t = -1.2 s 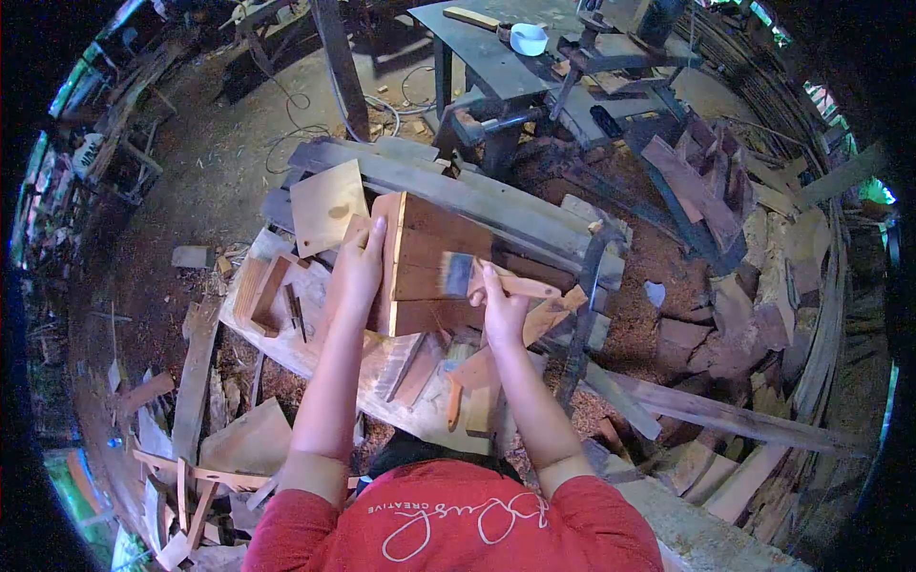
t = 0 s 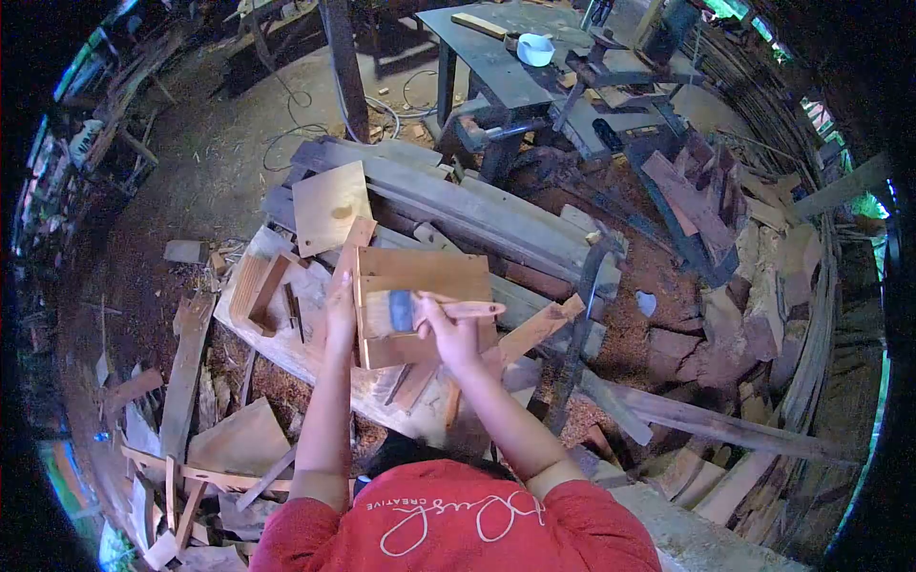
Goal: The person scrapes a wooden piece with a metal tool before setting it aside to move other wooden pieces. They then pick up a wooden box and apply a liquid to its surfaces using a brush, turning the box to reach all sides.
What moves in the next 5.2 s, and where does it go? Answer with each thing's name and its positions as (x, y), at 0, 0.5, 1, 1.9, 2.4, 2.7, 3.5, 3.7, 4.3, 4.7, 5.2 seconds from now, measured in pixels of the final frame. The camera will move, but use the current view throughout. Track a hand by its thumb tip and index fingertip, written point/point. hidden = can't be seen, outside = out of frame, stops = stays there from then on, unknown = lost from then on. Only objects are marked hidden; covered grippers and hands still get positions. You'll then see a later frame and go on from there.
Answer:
slatted wooden box: (421, 306) (423, 309) (425, 311) (431, 314) (432, 310) (430, 312) (436, 315) (436, 320) (439, 311) (445, 309) (451, 297)
paintbrush with wooden handle: (429, 310) (512, 297) (496, 284) (526, 274) (472, 281) (532, 302) (489, 288) (538, 303) (481, 312) (522, 317) (513, 333)
left hand: (344, 275)/(363, 283) (345, 280)/(365, 292) (351, 281)/(368, 294) (371, 282)/(382, 287) (372, 277)/(385, 287) (366, 279)/(380, 292) (377, 279)/(388, 289) (371, 287)/(384, 296) (376, 275)/(389, 293) (382, 269)/(395, 284) (391, 254)/(400, 265)
right hand: (428, 304)/(421, 303) (494, 284)/(495, 281) (493, 272)/(486, 279) (521, 264)/(516, 269) (464, 274)/(461, 268) (528, 287)/(518, 298) (494, 277)/(485, 276) (528, 292)/(524, 302) (487, 305)/(477, 303) (510, 309)/(510, 308) (512, 323)/(507, 326)

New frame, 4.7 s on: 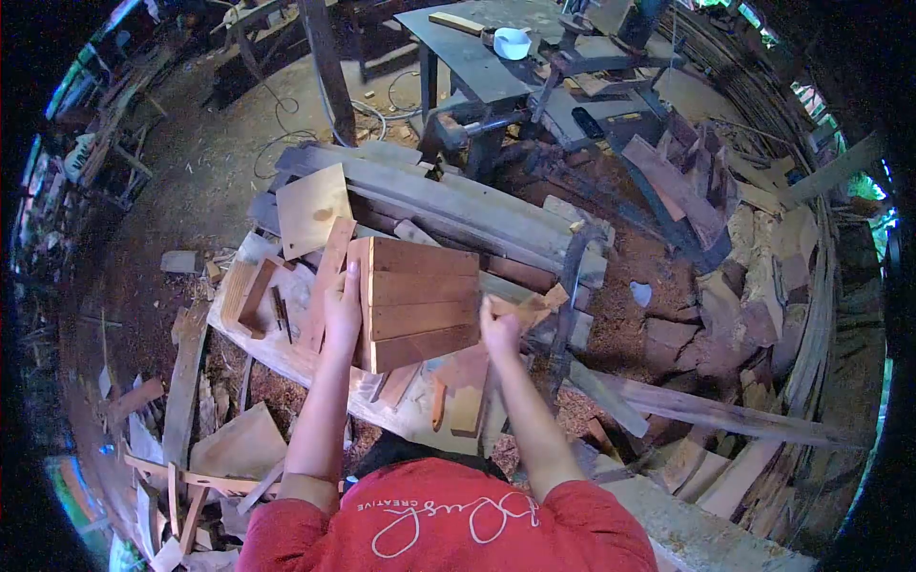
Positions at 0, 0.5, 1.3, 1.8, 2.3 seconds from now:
slatted wooden box: (417, 302) (420, 289) (424, 275) (420, 282) (420, 285)
paintbrush with wooden handle: (501, 309) (491, 325) (494, 339) (479, 325) (480, 322)
left hand: (352, 265)/(367, 279) (358, 249)/(371, 260) (378, 224)/(380, 239) (371, 235)/(375, 259) (372, 244)/(378, 256)
right hand: (487, 301)/(489, 300) (489, 315)/(485, 318) (496, 329)/(489, 334) (471, 323)/(472, 319) (484, 309)/(475, 316)

